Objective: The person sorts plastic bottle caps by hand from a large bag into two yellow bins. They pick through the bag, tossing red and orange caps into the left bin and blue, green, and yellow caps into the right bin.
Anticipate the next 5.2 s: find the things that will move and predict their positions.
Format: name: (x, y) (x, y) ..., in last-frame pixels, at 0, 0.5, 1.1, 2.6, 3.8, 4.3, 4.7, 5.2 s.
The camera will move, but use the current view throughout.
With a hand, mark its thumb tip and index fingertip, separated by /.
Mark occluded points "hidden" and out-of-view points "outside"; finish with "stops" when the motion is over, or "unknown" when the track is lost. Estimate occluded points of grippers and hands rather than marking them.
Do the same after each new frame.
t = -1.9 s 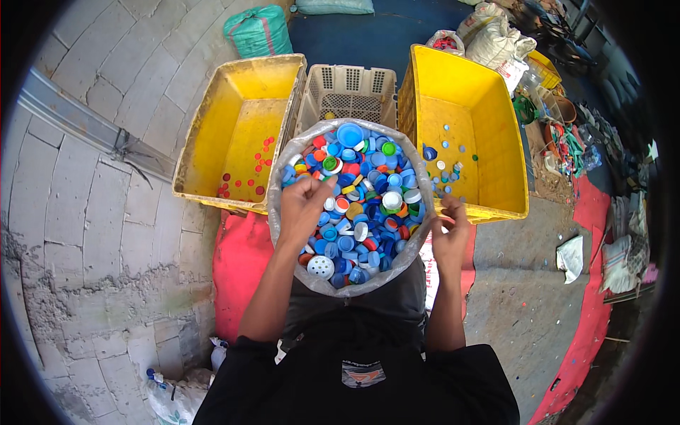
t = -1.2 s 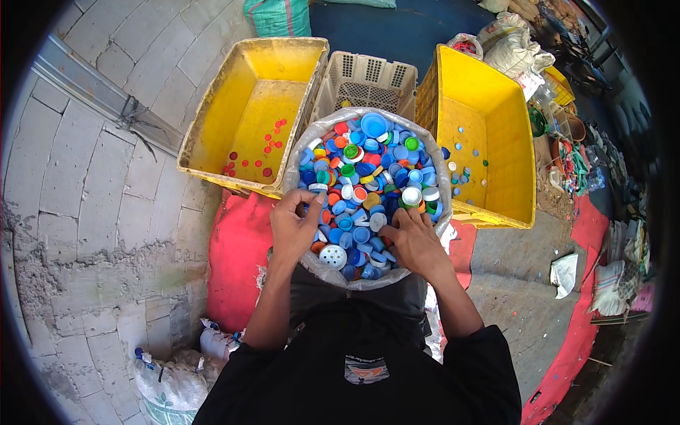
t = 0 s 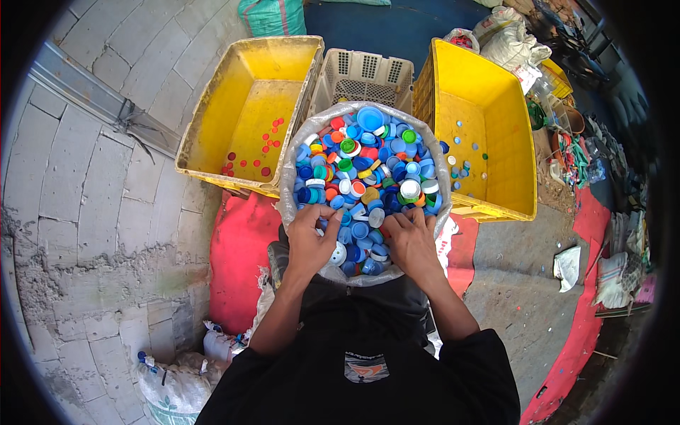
handful of red-orange caps: hidden hidden hidden (287, 207) (317, 214) (292, 209) (271, 201) hidden
handful of red caps: hidden (384, 228) (426, 237) hidden (376, 213) (382, 218) (354, 193) hidden
left hand: (339, 214)/(333, 216) (341, 212)/(334, 214) (321, 174)/(319, 162) (284, 189)/(290, 187) (312, 222)/(317, 210) (310, 208)/(311, 199) (253, 184)/(272, 175) (205, 130)/(225, 130)
right hand: (395, 237)/(389, 226) (390, 241)/(386, 222) (431, 240)/(429, 218) (347, 202)/(351, 189) (369, 220)/(376, 206) (381, 212)/(376, 207) (353, 187)/(342, 175) (293, 117)/(290, 109)

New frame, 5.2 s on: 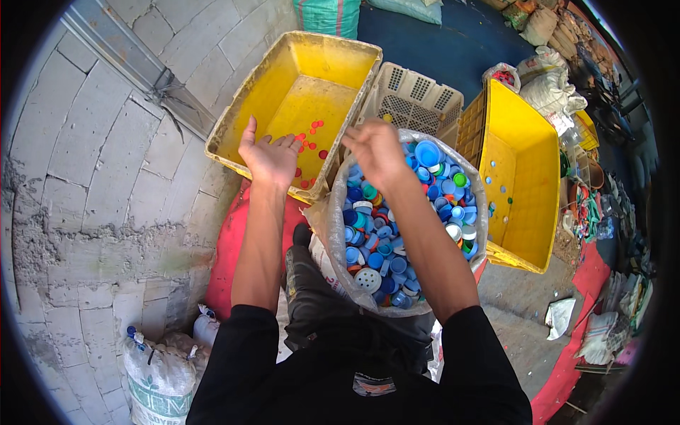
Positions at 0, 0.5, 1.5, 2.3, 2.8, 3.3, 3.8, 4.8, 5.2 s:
handful of orange and red caps: hidden (352, 268) (352, 268) (352, 267) (355, 263) (343, 247) hidden hidden hidden
red-orange bottle cap: hidden hidden hidden (405, 223) (405, 223) (404, 221) (419, 237) (453, 275) (448, 281)
white bottle cap: hidden hidden hidden hidden hidden (399, 219) (406, 226) (416, 254) (416, 254)
left hand: (254, 124)/(273, 127) (345, 216)/(344, 206) (338, 233)/(336, 223) (346, 273)/(349, 265) (348, 263)/(348, 257) (336, 248)/(342, 238) (393, 248)/(395, 216) (412, 195)/(406, 183) (417, 192)/(400, 184)
right hand: (357, 136)/(352, 124) (391, 243)/(395, 234) (374, 248)/(381, 237) (434, 273)/(434, 256) (431, 270)/(431, 255) (406, 230)/(409, 217) (409, 235)/(406, 224) (462, 253)/(451, 253) (448, 261)/(442, 261)

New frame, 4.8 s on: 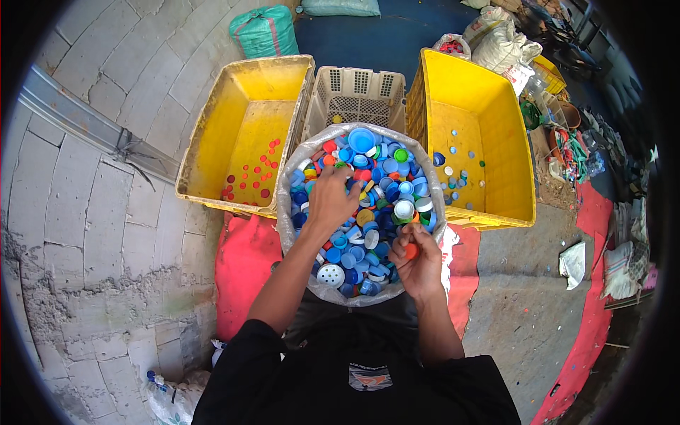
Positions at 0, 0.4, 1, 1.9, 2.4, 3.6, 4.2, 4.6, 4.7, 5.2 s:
handful of orange and red caps: hidden hidden (325, 193) (220, 167) hidden hidden hidden hidden hidden hidden
handful of orange caps: hidden hidden hidden hidden (348, 176) (353, 176) (356, 174) (384, 218) (388, 232) (380, 248)
left hand: (359, 184)/(350, 174) (367, 180)/(349, 177) (323, 173)/(330, 173) (202, 153)/(221, 149) (268, 183)/(280, 201) (314, 210)/(322, 209) (320, 192)/(321, 189) (327, 170)/(326, 153) stops
right hand: (419, 226)/(408, 230) (406, 239)/(401, 240) (401, 243)/(397, 232) (276, 137)/(280, 128) (403, 200)/(403, 182) (351, 185)/(368, 177) (355, 182)/(365, 170) (375, 225)/(380, 214) (378, 238)/(385, 225) (369, 258)/(376, 242)

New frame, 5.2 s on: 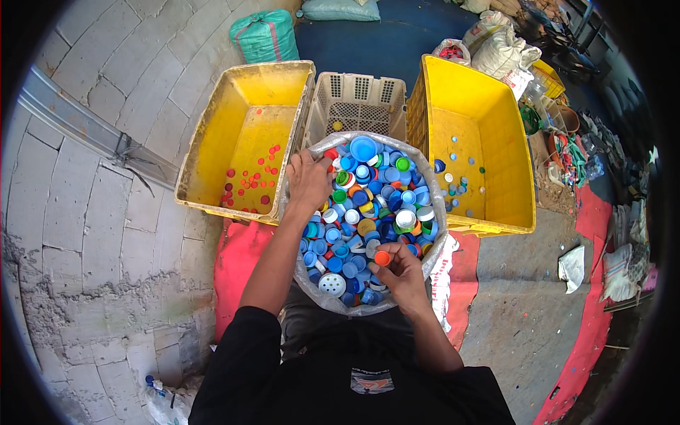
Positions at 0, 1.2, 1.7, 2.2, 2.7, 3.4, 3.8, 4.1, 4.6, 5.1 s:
handful of orange caps: (382, 258) hidden (424, 222) (404, 252) (398, 264) (386, 259) (292, 166) hidden hidden hidden
handful of red and orange caps: hidden (329, 242) (341, 243) (303, 230) (305, 198) (309, 159) (250, 165) hidden hidden hidden
left hand: (332, 177)/(329, 165) (334, 245)/(337, 235) (346, 245)/(350, 235) (322, 224)/(323, 219) (328, 170)/(327, 162) (313, 157)/(311, 157) (241, 153)/(247, 151) (233, 141)/(238, 149) (290, 174)/(290, 185) (283, 192)/(290, 196)
right hand: (371, 267)/(378, 251) (414, 238)/(424, 220) (417, 232)/(425, 223) (423, 238)/(408, 227) (409, 253)/(398, 244) (393, 253)/(385, 239) (296, 160)/(297, 157) (286, 149)/(287, 133) (435, 187)/(442, 189) (445, 194)/(440, 199)

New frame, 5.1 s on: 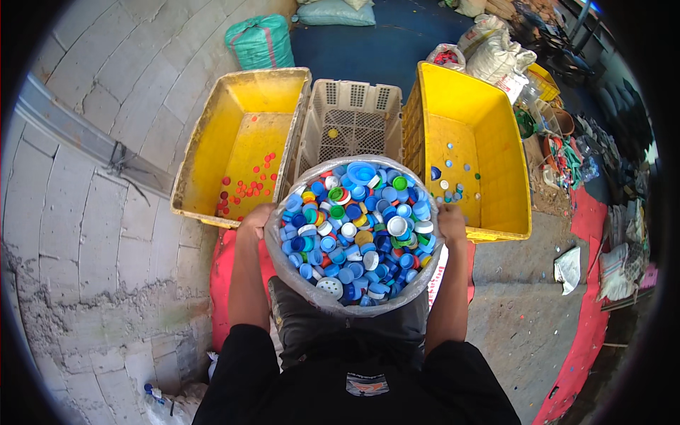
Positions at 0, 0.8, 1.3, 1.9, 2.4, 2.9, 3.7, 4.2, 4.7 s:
large bag of mixed bottle caps: (356, 234) (369, 248) (367, 242) stops
left hand: (282, 201)/(289, 205) (350, 156)/(342, 166) (326, 154)/(315, 159) (282, 227)/(280, 233) (285, 185)/(279, 191) (319, 163)/(315, 166) (295, 242)/(268, 228) (340, 265)/(342, 251) (353, 288)/(343, 273)
right hand: (444, 204)/(438, 208) (413, 171)/(411, 182) (428, 179)/(426, 182) (451, 245)/(442, 251) (456, 209)/(448, 210) (438, 177)/(433, 181) (444, 250)/(453, 239) (423, 264)/(436, 247) (453, 261)/(459, 249)

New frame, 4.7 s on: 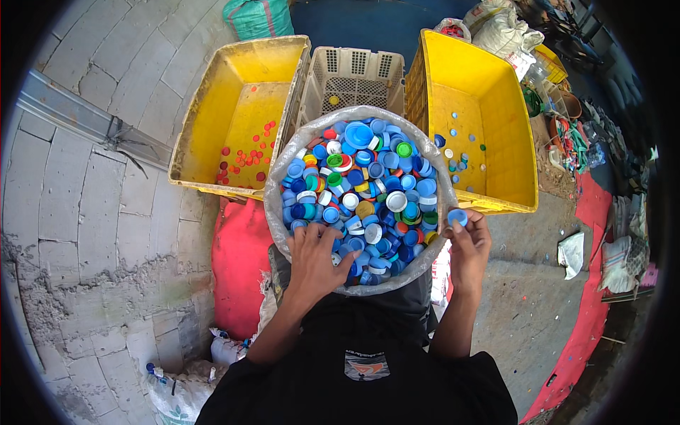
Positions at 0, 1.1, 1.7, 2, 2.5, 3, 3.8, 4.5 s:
white perforated cap: (335, 259) (335, 259) (335, 259) (331, 265) (315, 223) (332, 196) stops
handful of blue caps: (457, 219) hidden (402, 230) (418, 246) (419, 244) (419, 243) (414, 240) (475, 171)
handful of blue caps: hidden (298, 246) hidden hidden hidden hidden (311, 227) (456, 150)
left hand: (351, 253)/(340, 236) (302, 250)/(307, 234) (328, 264)/(315, 257) (327, 258)/(317, 254) (304, 223)/(299, 227) (345, 232)/(326, 239) (308, 220)/(321, 215) (460, 138)/(462, 143)
right hand: (456, 223)/(462, 211) (363, 257)/(364, 233) (389, 234)/(394, 226) (425, 237)/(410, 233) (430, 235)/(407, 231) (434, 238)/(409, 226) (453, 240)/(422, 219) (479, 180)/(473, 160)

